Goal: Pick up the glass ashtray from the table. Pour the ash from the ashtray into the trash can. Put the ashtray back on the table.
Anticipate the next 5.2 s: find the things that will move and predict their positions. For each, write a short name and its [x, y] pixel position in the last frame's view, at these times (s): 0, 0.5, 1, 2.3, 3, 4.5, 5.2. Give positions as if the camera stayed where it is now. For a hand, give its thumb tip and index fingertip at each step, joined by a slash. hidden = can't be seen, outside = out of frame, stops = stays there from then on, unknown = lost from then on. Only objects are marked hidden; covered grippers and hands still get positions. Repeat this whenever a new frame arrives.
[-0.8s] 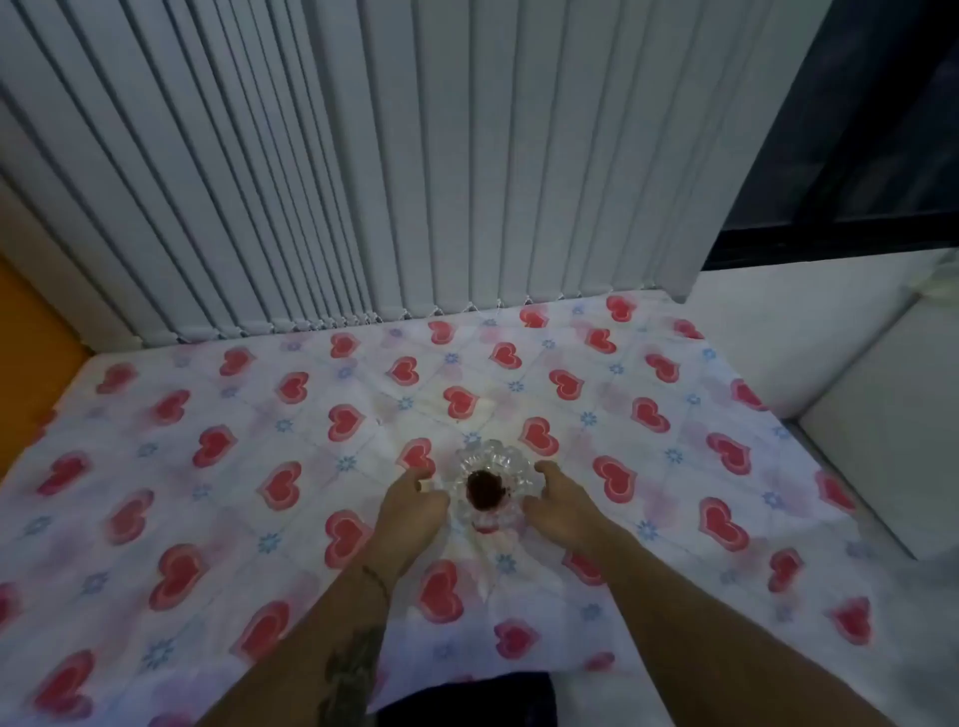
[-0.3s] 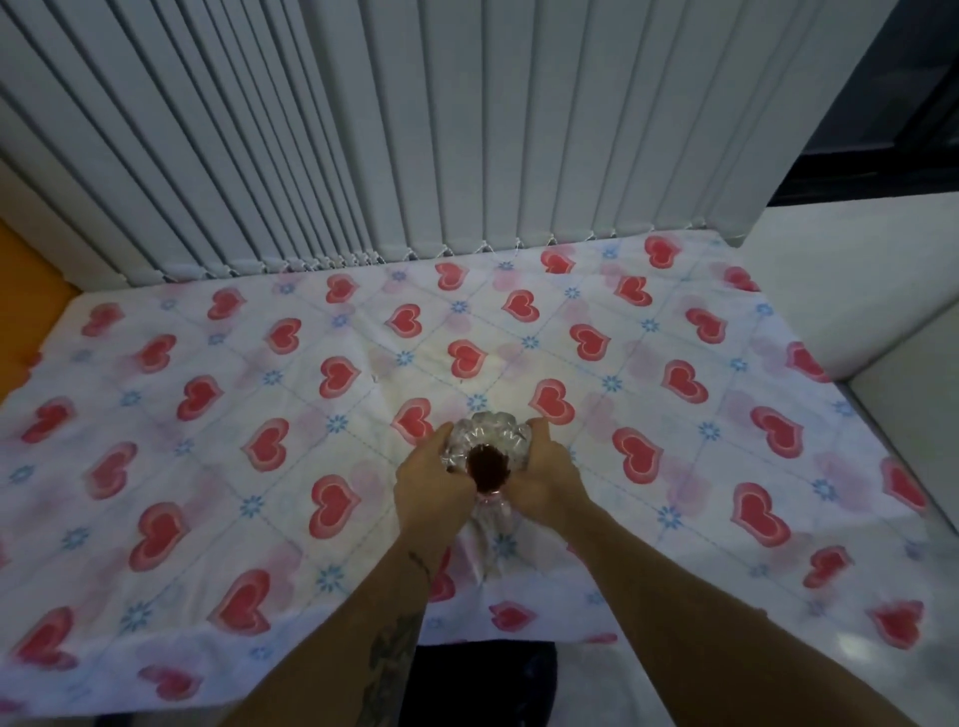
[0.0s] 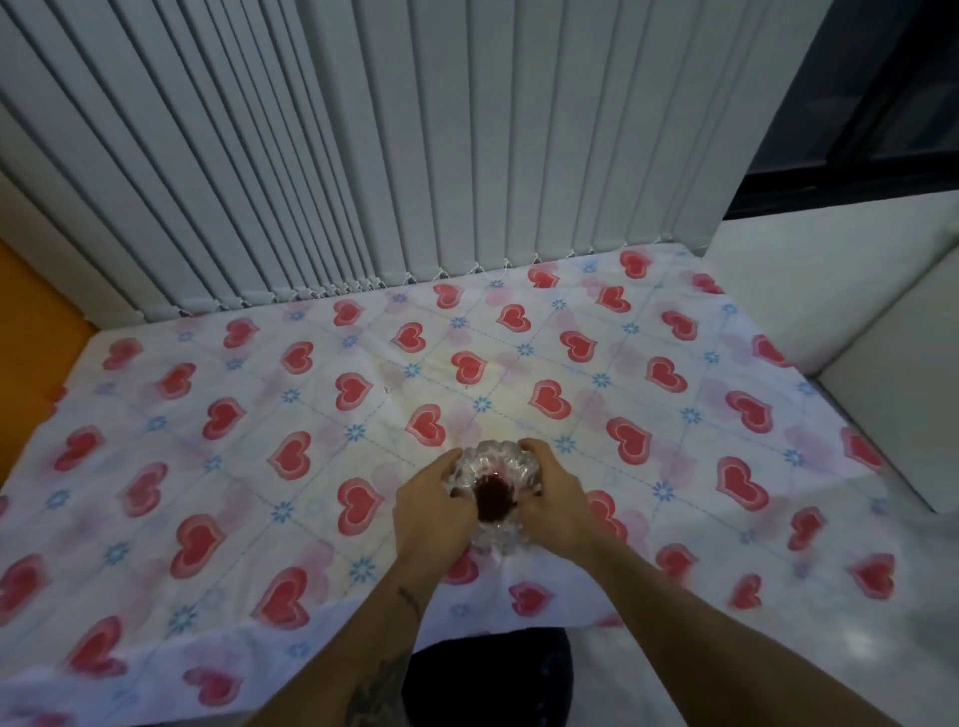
clear glass ashtray: [494, 489] [432, 721] outside [487, 653] [483, 653] [483, 676] outside
left hand: [467, 491]/[479, 463] [392, 699]/[415, 649] outside/[437, 724] [428, 679]/[422, 633] [438, 678]/[427, 630] [454, 676]/[474, 640] [456, 716]/[469, 687]
right hand: [509, 489]/[510, 453] [462, 715]/[460, 661] outside [507, 673]/[506, 641] [508, 664]/[498, 632] [501, 690]/[498, 644] [536, 725]/[530, 705]

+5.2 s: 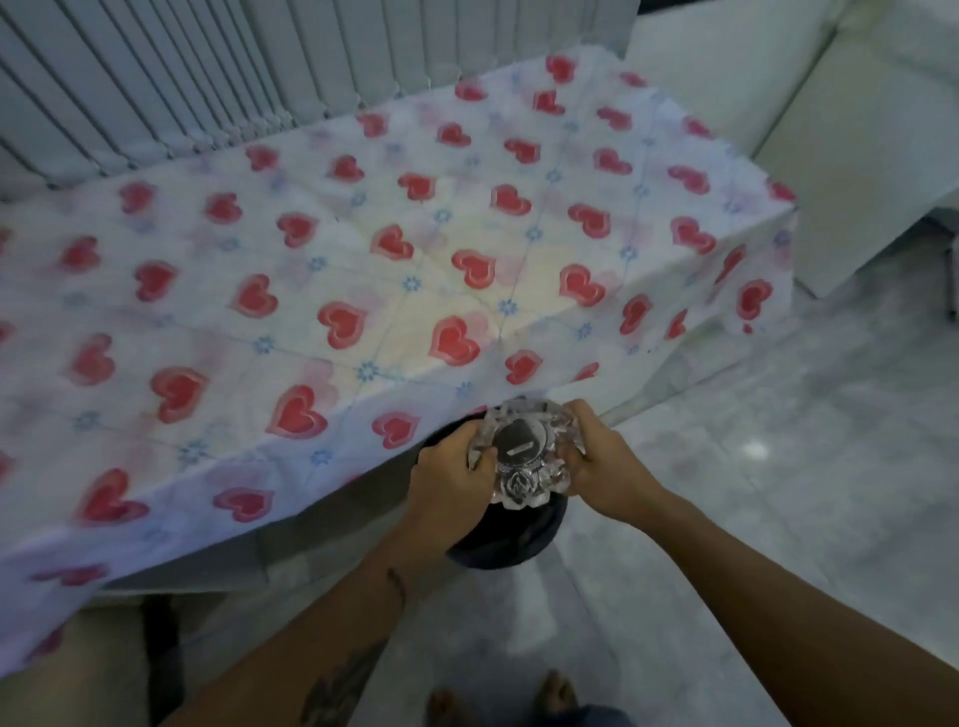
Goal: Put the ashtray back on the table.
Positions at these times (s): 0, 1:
clear glass ashtray: [523, 451] [501, 235]
left hand: [494, 445]/[498, 427] [482, 239]/[481, 245]
right hand: [561, 441]/[553, 428] [535, 250]/[525, 233]

